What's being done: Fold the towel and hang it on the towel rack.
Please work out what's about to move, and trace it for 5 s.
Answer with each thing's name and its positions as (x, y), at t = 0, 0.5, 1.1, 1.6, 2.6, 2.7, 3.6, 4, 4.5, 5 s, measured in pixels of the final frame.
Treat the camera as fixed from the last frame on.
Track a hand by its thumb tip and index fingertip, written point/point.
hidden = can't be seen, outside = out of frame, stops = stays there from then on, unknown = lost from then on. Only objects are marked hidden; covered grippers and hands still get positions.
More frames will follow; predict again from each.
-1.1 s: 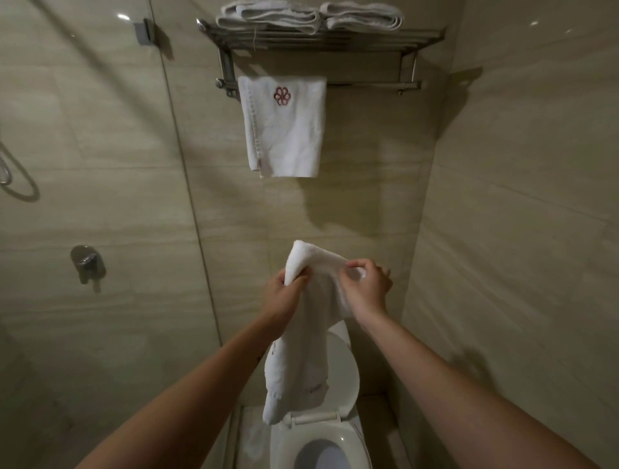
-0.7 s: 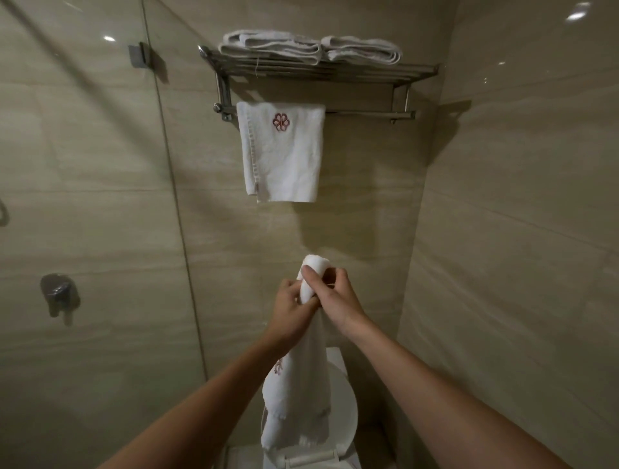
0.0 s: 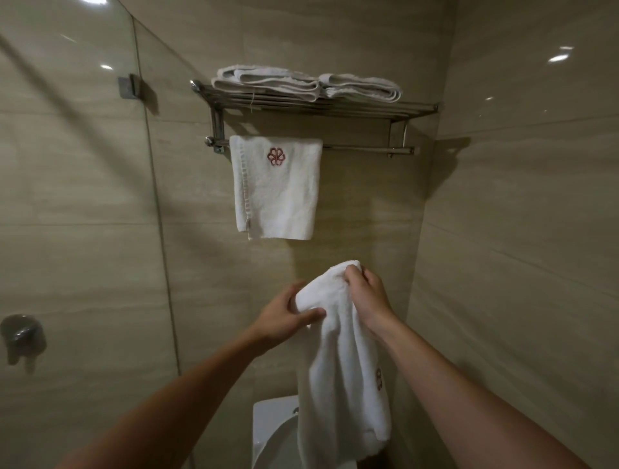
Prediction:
white towel with red flower logo: (343, 367) (349, 302) (353, 252) (352, 236) (360, 193) (359, 195) (353, 194) (353, 193) (353, 191) (354, 188)
left hand: (326, 308)/(317, 290) (342, 244)/(327, 244) (345, 190)/(336, 191) (339, 173)/(335, 159) (338, 139)/(349, 132) (339, 137)/(346, 134) (343, 134)/(342, 132) (360, 140)/(341, 150) (351, 140)/(340, 141) (354, 129)/(341, 136)
right hand: (348, 270)/(341, 278) (372, 231)/(368, 239) (381, 192)/(385, 189) (387, 180)/(374, 179) (383, 145)/(377, 134) (383, 145)/(374, 139) (371, 142)/(370, 131) (374, 132)/(377, 140) (369, 142)/(371, 147) (376, 135)/(376, 142)

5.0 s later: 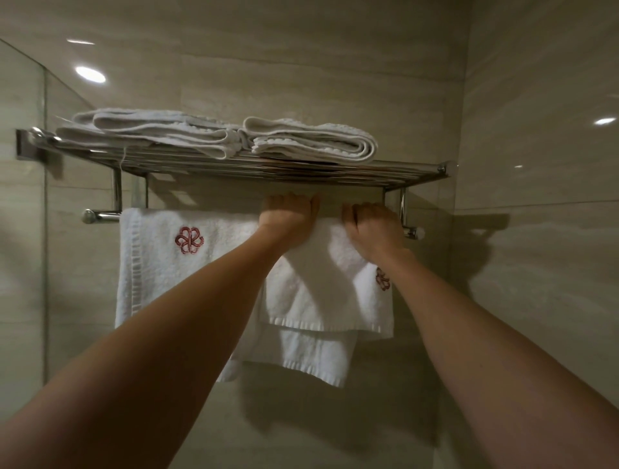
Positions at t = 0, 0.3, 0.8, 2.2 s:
left hand: (316, 199)/(301, 209) (319, 208)/(302, 218) (324, 215)/(310, 222) (313, 217)/(302, 221)
right hand: (350, 209)/(355, 218) (357, 211)/(365, 228) (353, 217)/(359, 230) (352, 225)/(356, 225)

